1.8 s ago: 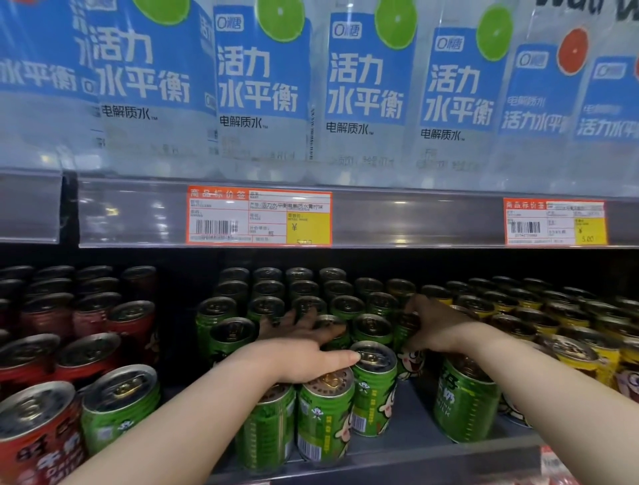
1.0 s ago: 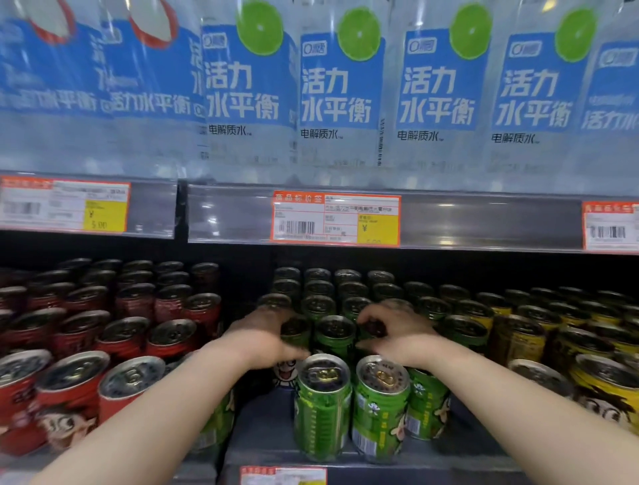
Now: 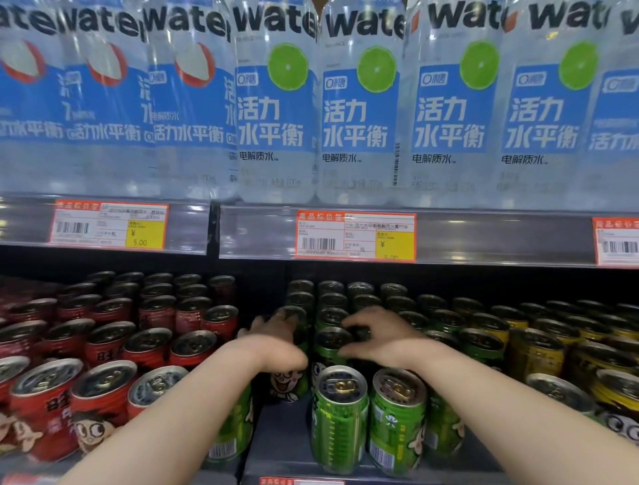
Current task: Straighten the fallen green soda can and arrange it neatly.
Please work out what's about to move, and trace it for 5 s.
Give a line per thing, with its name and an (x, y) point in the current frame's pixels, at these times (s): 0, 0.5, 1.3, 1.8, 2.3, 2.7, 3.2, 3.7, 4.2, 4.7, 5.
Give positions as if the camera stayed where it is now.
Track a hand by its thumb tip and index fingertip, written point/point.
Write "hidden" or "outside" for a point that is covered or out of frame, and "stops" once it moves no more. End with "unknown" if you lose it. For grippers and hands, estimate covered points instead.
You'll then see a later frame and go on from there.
green soda can: (232, 425) (232, 425) (232, 425) (232, 425) (232, 425) (232, 425) (232, 425) (239, 420) (270, 426) (272, 428) (272, 422)
green soda can: (288, 368) (285, 360) (282, 346) stops
left hand: (302, 360)/(301, 312) (354, 346)/(353, 316) (386, 354)/(387, 335) (385, 355)/(388, 336) (384, 354)/(387, 335) (384, 354)/(385, 336) (294, 355)/(260, 339) (283, 412)/(292, 347) (293, 415)/(312, 361) (305, 424)/(304, 334) (302, 417)/(307, 339)
right hand: (336, 348)/(339, 320) (373, 357)/(374, 331) (411, 350)/(406, 327) (417, 353)/(406, 336) (453, 354)/(464, 330) (453, 352)/(452, 341) (334, 402)/(333, 354) (321, 424)/(325, 346) stops

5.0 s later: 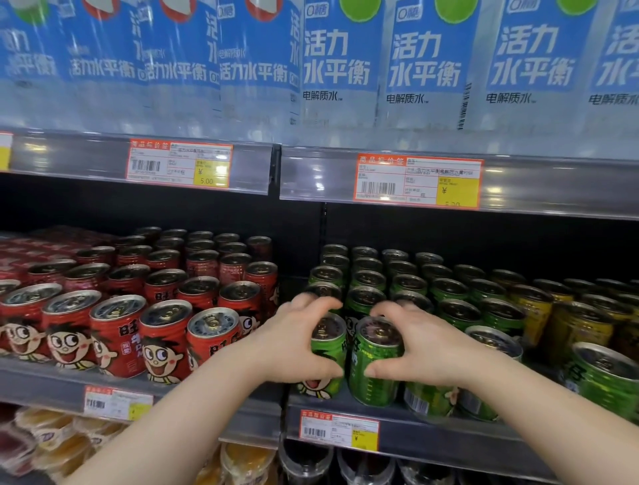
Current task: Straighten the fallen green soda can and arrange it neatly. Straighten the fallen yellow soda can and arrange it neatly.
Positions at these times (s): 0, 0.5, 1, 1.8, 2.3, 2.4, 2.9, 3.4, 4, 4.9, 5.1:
green soda can: (430, 397) (430, 397) (430, 397) (431, 373) (426, 372) (426, 371) (428, 379) (430, 379) (434, 388) stops
green soda can: (489, 372) (489, 372) (489, 372) (489, 372) (489, 372) (489, 372) (491, 377) (488, 377) (490, 384) stops
green soda can: (602, 380) (602, 380) (602, 380) (602, 380) (602, 380) (602, 380) (602, 380) (602, 380) (627, 389) (587, 387) (575, 386)
left hand: (342, 362)/(347, 293) (342, 359)/(340, 299) (336, 372)/(339, 300) (388, 361)/(392, 294) (386, 364)/(410, 313) (386, 365)/(409, 312) (454, 375)/(465, 324) (466, 379)/(460, 324) (528, 388)/(509, 321) (522, 391)/(512, 319) (522, 391)/(512, 319)
right hand: (359, 368)/(362, 305) (361, 366)/(369, 308) (368, 367)/(358, 305) (429, 387)/(402, 313) (427, 373)/(410, 317) (427, 372)/(410, 317) (483, 381)/(466, 320) (506, 365)/(485, 312) (562, 394)/(516, 323) (542, 385)/(498, 312) (558, 401)/(503, 321)

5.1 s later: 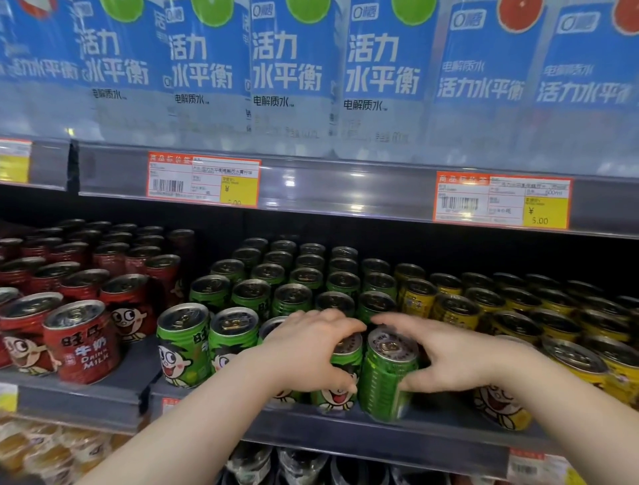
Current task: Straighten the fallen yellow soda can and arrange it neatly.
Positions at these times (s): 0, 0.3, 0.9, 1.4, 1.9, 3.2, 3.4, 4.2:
green soda can: (338, 374) (339, 373) (339, 373) (334, 360) stops
yellow soda can: (504, 400) (504, 400) (504, 400) (504, 400) (504, 400) hidden hidden (518, 386)
yellow soda can: (574, 364) (574, 364) (574, 364) (574, 364) hidden hidden hidden (567, 393)
left hand: (361, 379)/(372, 312) (360, 379)/(373, 313) (363, 376)/(372, 312) (318, 292)/(318, 278) (298, 302)/(311, 289) (224, 303)/(230, 286) (251, 288)/(252, 265) (552, 382)/(516, 321)
right hand: (388, 388)/(365, 314) (381, 371)/(363, 317) (376, 374)/(364, 321) (359, 318)/(363, 285) (366, 325)/(363, 290) (244, 302)/(251, 279) (252, 298)/(260, 277) (549, 357)/(539, 328)

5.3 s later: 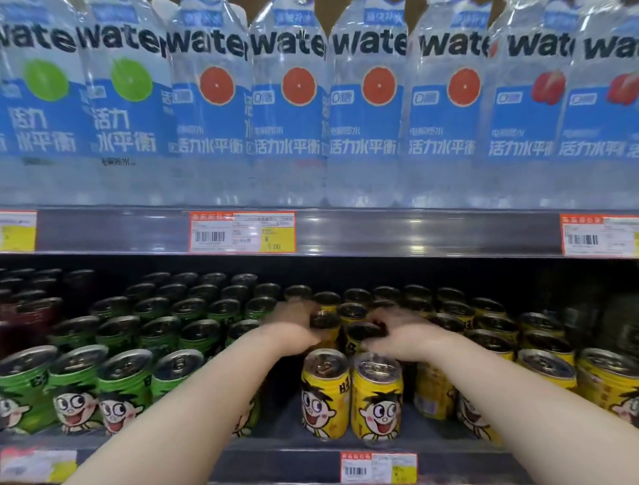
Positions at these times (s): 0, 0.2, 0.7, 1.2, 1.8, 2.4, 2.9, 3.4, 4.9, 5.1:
yellow soda can: (377, 397) (377, 397) (377, 397) (377, 397) (377, 397) (381, 396) (389, 405) stops
yellow soda can: (435, 390) (435, 390) (435, 390) (435, 390) (435, 390) (423, 394) (422, 397) stops
yellow soda can: (479, 415) (479, 415) (479, 415) (479, 415) (479, 415) (479, 415) (482, 398) (468, 398) (476, 396) (476, 396)
yellow soda can: (323, 325) (328, 326) (320, 337) (365, 340) (355, 343) (314, 337) stops
yellow soda can: (364, 337) (361, 337) (357, 340) (404, 340) (404, 338) (404, 338) (404, 338) (404, 338) (390, 339) (391, 339)
left hand: (333, 333)/(323, 310) (342, 330)/(337, 314) (333, 339)/(333, 319) (372, 332)/(362, 314) (353, 324)/(348, 318) (404, 395)/(390, 341) (440, 398)/(422, 336) (454, 395)/(434, 342) (361, 345)/(344, 315) (362, 344)/(342, 314)
right hand: (358, 340)/(360, 312) (351, 341)/(357, 314) (356, 347)/(354, 321) (398, 335)/(398, 310) (401, 340)/(404, 315) (428, 393)/(401, 341) (475, 398)/(452, 337) (458, 396)/(451, 334) (396, 348)/(393, 318) (401, 340)/(396, 314)

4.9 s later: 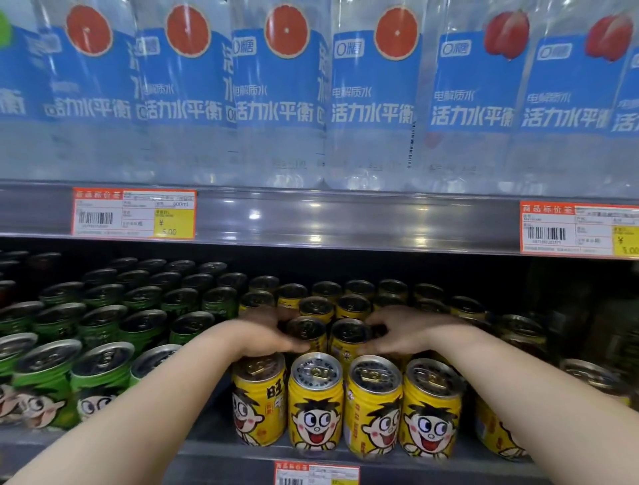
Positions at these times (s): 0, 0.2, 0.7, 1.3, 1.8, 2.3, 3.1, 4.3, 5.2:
yellow soda can: (501, 430) (501, 430) (501, 430) (501, 430) (501, 430) (501, 430) (501, 430) (501, 413) (491, 410)
left hand: (313, 345)/(303, 310) (314, 344)/(302, 309) (406, 349)/(403, 329) stops
right hand: (352, 349)/(358, 315) (358, 340)/(361, 311) (442, 353)/(433, 324) (475, 341)/(465, 321) (474, 344)/(457, 314) (474, 303)/(470, 287) (488, 352)/(468, 326) (491, 416)/(475, 350) (479, 453)/(484, 359)

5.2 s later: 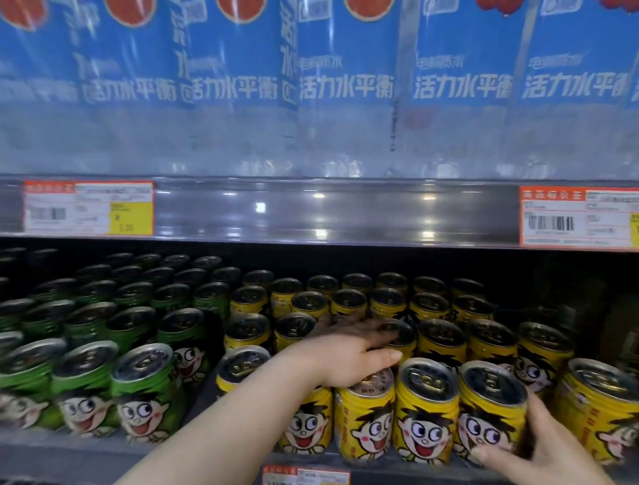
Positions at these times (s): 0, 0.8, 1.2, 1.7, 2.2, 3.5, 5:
yellow soda can: (490, 414) (491, 413) (492, 413) (492, 413) (489, 414) (482, 426) hidden
left hand: (397, 349)/(401, 328) (283, 288)/(275, 279) (279, 301)/(271, 273) (291, 303)/(282, 296) (310, 299)/(297, 281) (283, 313)/(279, 290) (275, 284)/(265, 283)
right hand: (475, 463)/(484, 359) (467, 469)/(474, 362) (472, 464)/(472, 353) (468, 455)/(473, 353) (460, 446)/(474, 352) (307, 313)/(308, 295) (299, 288)/(301, 276)

